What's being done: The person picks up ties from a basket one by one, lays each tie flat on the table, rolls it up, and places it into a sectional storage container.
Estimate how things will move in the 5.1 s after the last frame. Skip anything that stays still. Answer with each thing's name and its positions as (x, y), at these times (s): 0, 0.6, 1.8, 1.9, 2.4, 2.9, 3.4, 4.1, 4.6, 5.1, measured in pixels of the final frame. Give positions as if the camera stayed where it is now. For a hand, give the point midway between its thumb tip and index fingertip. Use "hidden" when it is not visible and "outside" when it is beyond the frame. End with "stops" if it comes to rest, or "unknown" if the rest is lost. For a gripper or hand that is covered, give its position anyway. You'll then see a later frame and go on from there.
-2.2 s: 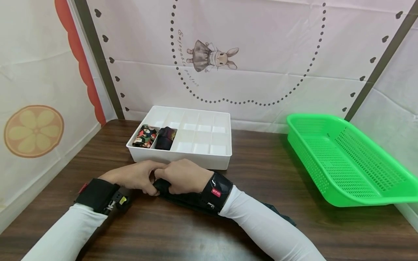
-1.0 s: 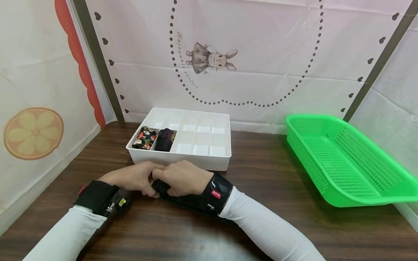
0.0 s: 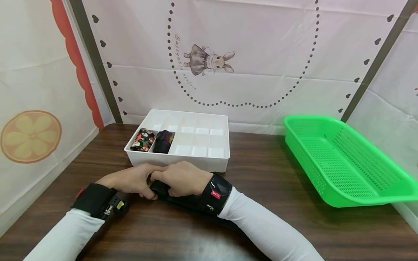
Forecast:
dark green necktie: (184, 202) (184, 202) (184, 201) (183, 202) (186, 206) (185, 206) (185, 208) (183, 205) (181, 207) (179, 208)

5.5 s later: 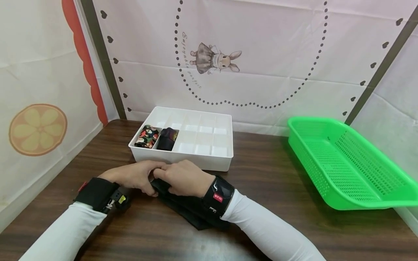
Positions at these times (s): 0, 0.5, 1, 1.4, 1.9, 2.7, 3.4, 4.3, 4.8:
dark green necktie: (182, 204) (180, 203) (179, 202) (177, 202) (176, 203) (174, 201) (168, 201) (166, 198) (162, 193)

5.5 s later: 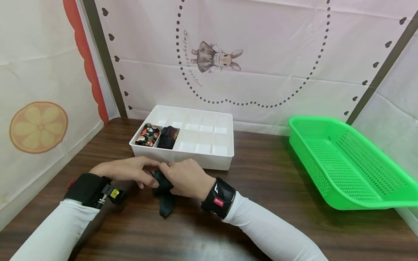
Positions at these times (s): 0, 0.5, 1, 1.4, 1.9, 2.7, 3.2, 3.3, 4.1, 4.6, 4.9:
dark green necktie: (164, 189) (164, 183) (163, 185) (165, 182) (158, 180) (168, 144) (185, 128) (185, 128) (184, 132) (188, 135) (188, 134)
left hand: (154, 178) (158, 181) (161, 183) (160, 184) (156, 176) (162, 138) (180, 127) (181, 125) (177, 133) (178, 138) (179, 141)
right hand: (160, 181) (160, 183) (160, 184) (162, 183) (157, 175) (170, 138) (183, 129) (184, 128) (183, 131) (188, 135) (189, 136)

